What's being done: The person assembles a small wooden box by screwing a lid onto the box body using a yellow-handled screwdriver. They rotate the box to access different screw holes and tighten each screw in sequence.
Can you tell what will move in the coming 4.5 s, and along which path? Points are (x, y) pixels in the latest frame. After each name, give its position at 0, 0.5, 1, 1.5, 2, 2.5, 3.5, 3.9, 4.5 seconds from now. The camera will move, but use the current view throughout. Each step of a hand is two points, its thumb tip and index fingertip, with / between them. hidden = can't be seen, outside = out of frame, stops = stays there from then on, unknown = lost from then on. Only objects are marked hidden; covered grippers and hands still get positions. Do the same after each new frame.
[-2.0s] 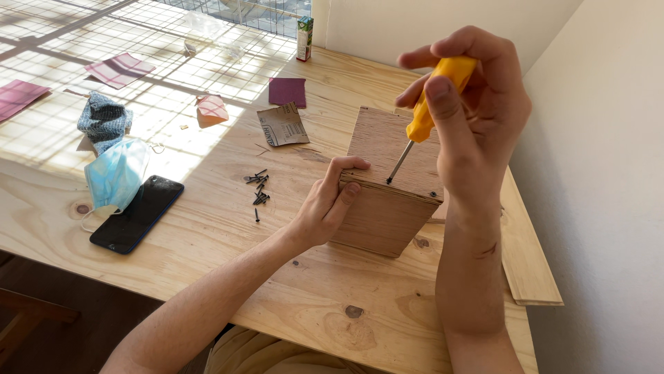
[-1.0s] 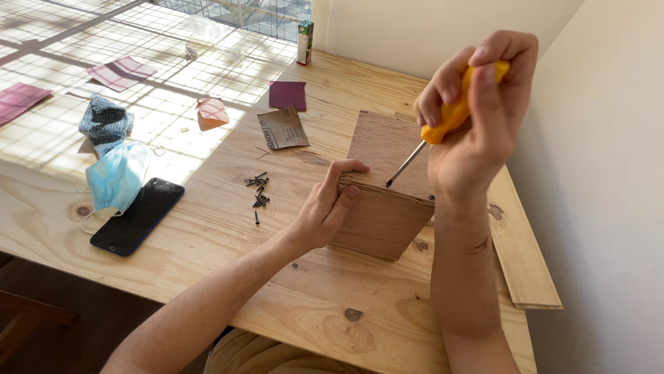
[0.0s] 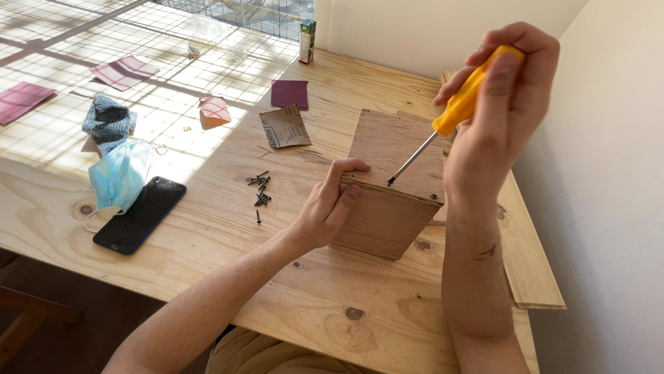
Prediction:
yellow-handled screwdriver: (449, 118) (451, 122) (446, 121) (431, 114) (440, 115) (436, 104) (435, 109) (428, 109) (426, 110)
right hand: (506, 52)/(489, 47) (518, 55)/(490, 56) (517, 49)/(487, 49) (473, 50)/(457, 44) (501, 48)/(469, 45) (489, 35)/(465, 27) (473, 50)/(464, 21) (460, 55)/(463, 22) (466, 65)/(465, 20)

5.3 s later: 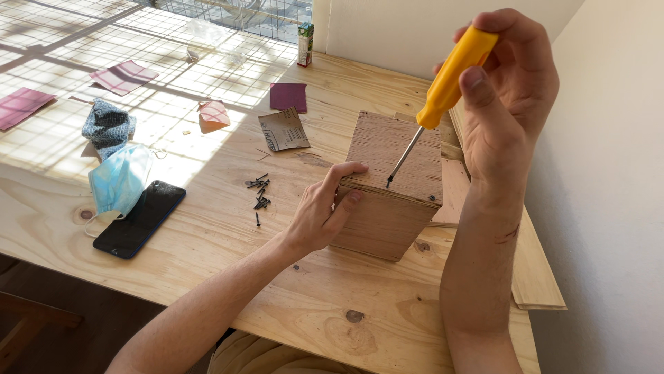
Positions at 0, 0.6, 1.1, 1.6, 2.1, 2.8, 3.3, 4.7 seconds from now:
yellow-handled screwdriver: (433, 110) (434, 109) (436, 111) (435, 108) (435, 111) (427, 113) (506, 96) (506, 118)
left hand: (356, 192)/(364, 172) (358, 193)/(361, 170) (367, 201)/(370, 171) (369, 202)/(369, 172) (370, 201)/(369, 172) (372, 200)/(376, 176) (402, 183)/(396, 183) (402, 182)/(399, 185)
right hand: (464, 69)/(480, 28) (467, 68)/(476, 17) (457, 77)/(485, 27) (492, 59)/(478, 18) (446, 82)/(474, 19) (435, 85)/(465, 17) (556, 60)/(620, 2) (546, 61)/(565, 27)

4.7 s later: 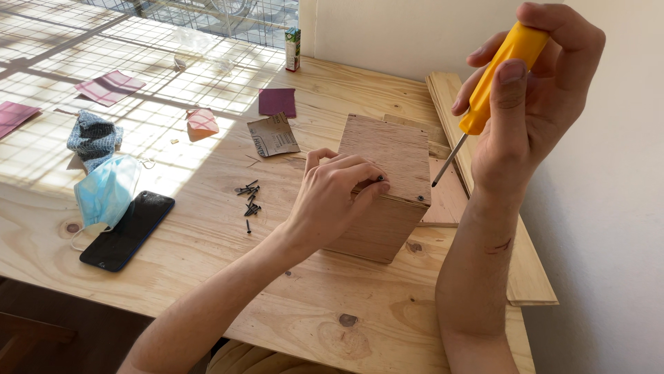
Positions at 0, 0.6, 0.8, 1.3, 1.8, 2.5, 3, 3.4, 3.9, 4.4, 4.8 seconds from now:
yellow-handled screwdriver: (476, 116) (443, 127) (445, 127) (445, 127) (441, 140) (384, 126) (397, 129) (402, 133) (399, 132) (400, 133) (405, 131)
small wooden box: (379, 190) (379, 190) (379, 190) (379, 190) (376, 189) (357, 186) (364, 189) stops
black screw: (380, 181) (294, 147) (263, 206) (258, 214) (251, 225) stops
black screw: (420, 197) (420, 197) (420, 197) (420, 197) (411, 199) (369, 195) stops
left hand: (386, 183)/(384, 186) (301, 148)/(287, 160) (271, 214)/(255, 214) (317, 175)/(309, 147) (339, 166)/(344, 168) (328, 150)/(322, 149) (375, 225)/(363, 182) (385, 227)/(367, 183) stops
right hand: (510, 60)/(528, 26) (453, 67)/(458, 50) (452, 68)/(457, 52) (456, 67)/(467, 50) (477, 82)/(459, 96) (397, 87)/(406, 42) (412, 105)/(433, 53) (436, 90)/(441, 59) (400, 105)/(432, 53) (437, 97)/(430, 57) (409, 90)/(442, 51)

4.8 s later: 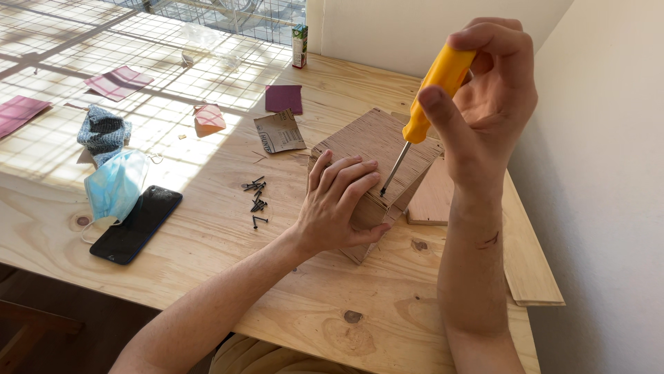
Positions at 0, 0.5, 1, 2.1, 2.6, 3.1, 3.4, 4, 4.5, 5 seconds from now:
yellow-handled screwdriver: (419, 125) (416, 121) (411, 123) (410, 114) (416, 118) (417, 116) (422, 115) (416, 115) (420, 115) (453, 98)
left hand: (392, 222)/(378, 176) (391, 222)/(379, 176) (391, 222)/(378, 176) (391, 222)/(378, 176) (391, 223)/(378, 176) (391, 222)/(379, 176) (391, 222)/(379, 175) (391, 222)/(378, 176) (386, 189)/(384, 194) (386, 188)/(381, 191)
right hand: (425, 84)/(459, 44) (465, 76)/(458, 41) (427, 90)/(442, 40) (401, 104)/(445, 32) (470, 73)/(464, 27) (432, 82)/(458, 28) (447, 70)/(463, 19) (433, 77)/(462, 24) (426, 89)/(463, 16) (472, 70)/(525, 9)

